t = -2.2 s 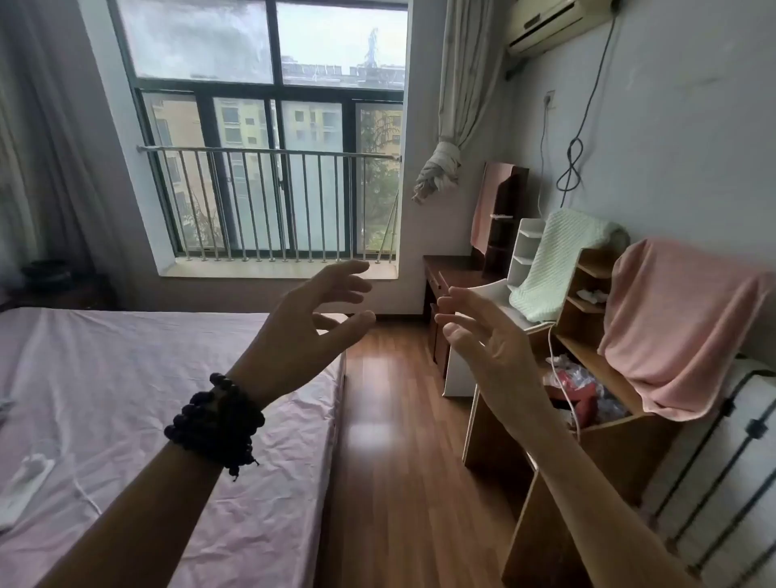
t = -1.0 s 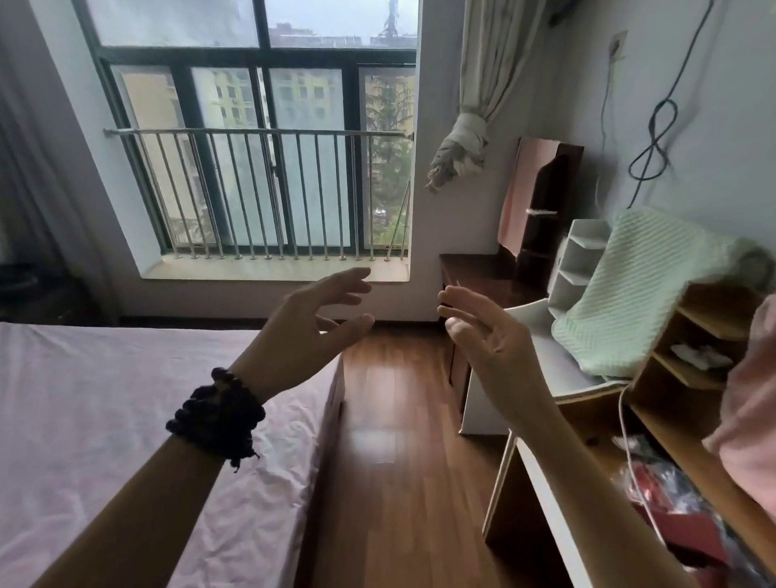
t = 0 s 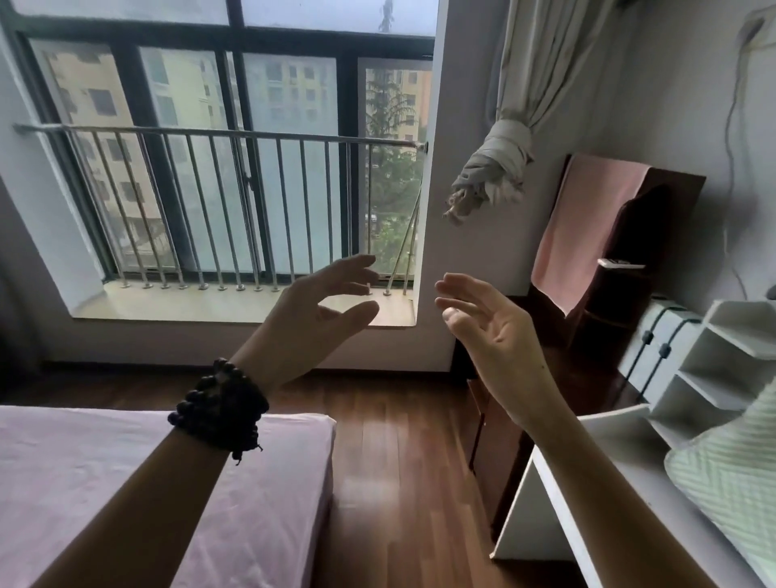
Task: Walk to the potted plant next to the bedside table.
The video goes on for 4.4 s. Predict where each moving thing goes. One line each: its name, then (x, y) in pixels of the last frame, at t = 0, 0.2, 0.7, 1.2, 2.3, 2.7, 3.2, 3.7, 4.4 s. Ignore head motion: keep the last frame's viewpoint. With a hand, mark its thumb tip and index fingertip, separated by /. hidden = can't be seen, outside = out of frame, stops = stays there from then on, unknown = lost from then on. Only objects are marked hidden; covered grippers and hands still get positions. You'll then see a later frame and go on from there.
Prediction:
left hand: (372, 306)/(373, 256) (391, 264)/(395, 227) (403, 214)/(402, 192) (365, 184)/(363, 168) (251, 172)/(241, 161) (194, 172)/(182, 160) (106, 167)/(96, 154) (19, 162)/(5, 151) outside
right hand: (448, 309)/(440, 272) (448, 263)/(447, 238) (435, 216)/(433, 202) (388, 179)/(386, 172) (266, 173)/(260, 164) (212, 171)/(205, 161) (131, 160)/(121, 152) (45, 155)/(33, 148) outside

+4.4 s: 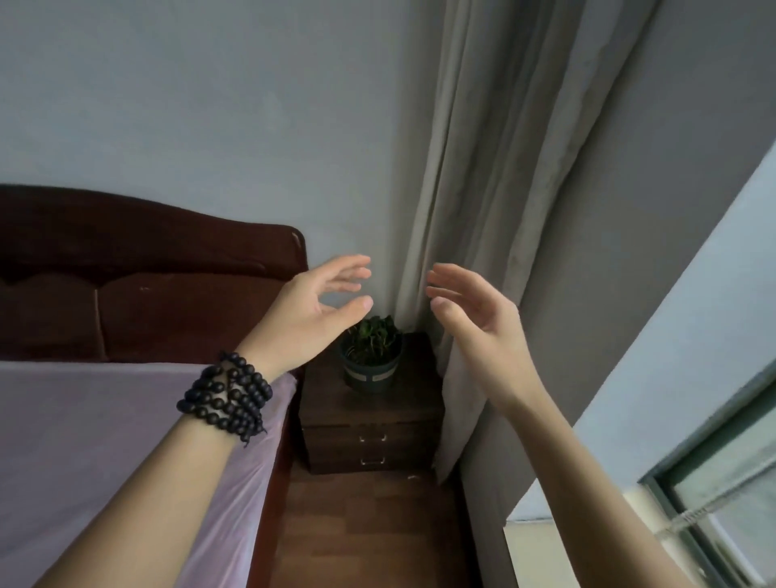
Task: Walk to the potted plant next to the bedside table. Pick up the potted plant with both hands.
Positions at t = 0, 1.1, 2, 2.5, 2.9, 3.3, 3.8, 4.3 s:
leafy plant in a dark green pot: (370, 355) (370, 355) (371, 340) (373, 334) (371, 337) (371, 338) (366, 306) (376, 248)
left hand: (368, 298)/(371, 256) (362, 292)/(360, 286) (349, 327)/(334, 333) (340, 321)/(342, 331) (339, 320)/(351, 347) (344, 327)/(357, 344) (337, 301)/(350, 315) (339, 238)/(359, 256)
right hand: (436, 298)/(431, 263) (377, 292)/(377, 287) (397, 340)/(402, 338) (402, 328)/(399, 332) (398, 331)/(386, 340) (398, 331)/(386, 340) (395, 300)/(383, 308) (411, 249)/(392, 254)

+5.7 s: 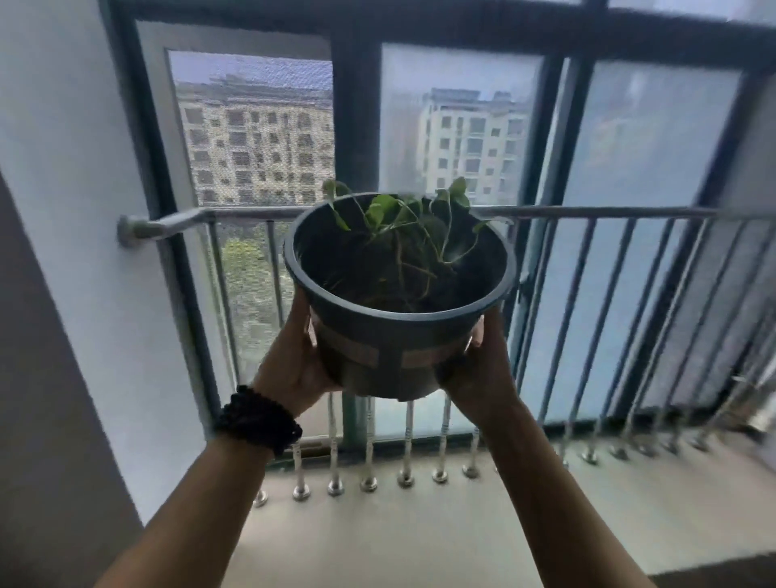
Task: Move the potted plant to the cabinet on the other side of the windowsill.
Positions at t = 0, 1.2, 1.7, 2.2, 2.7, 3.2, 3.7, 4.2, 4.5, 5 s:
leafy plant in a dark green pot: (399, 291) outside outside outside outside outside outside outside outside outside
left hand: (308, 283)/(362, 291) outside outside outside outside outside outside outside outside outside
right hand: (479, 298)/(437, 289) outside outside outside outside unknown

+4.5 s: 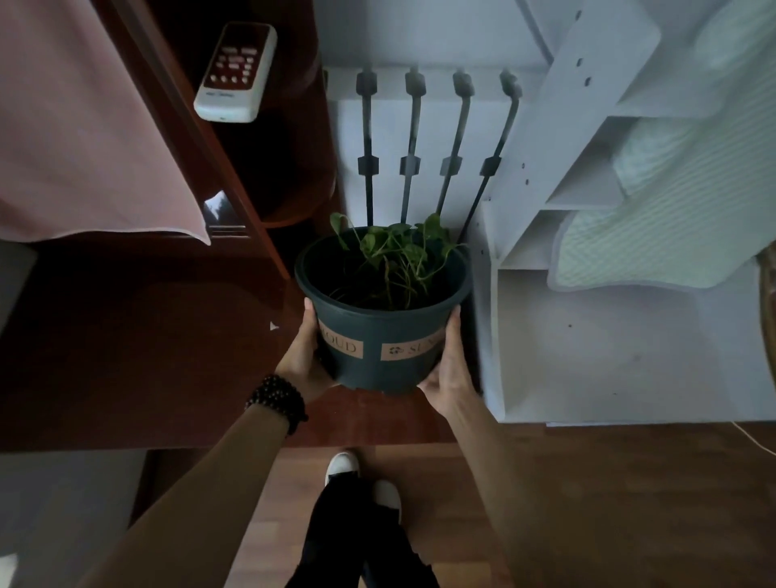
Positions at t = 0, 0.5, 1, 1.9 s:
leafy plant in a dark green pot: (383, 306) (388, 310) (380, 321) (376, 343)
left hand: (311, 296)/(362, 308) (316, 315)/(333, 313) (282, 315)/(327, 311) (285, 301)/(318, 322)
right hand: (449, 303)/(423, 309) (453, 325)/(438, 316) (475, 331)/(432, 322) (468, 322)/(445, 311)

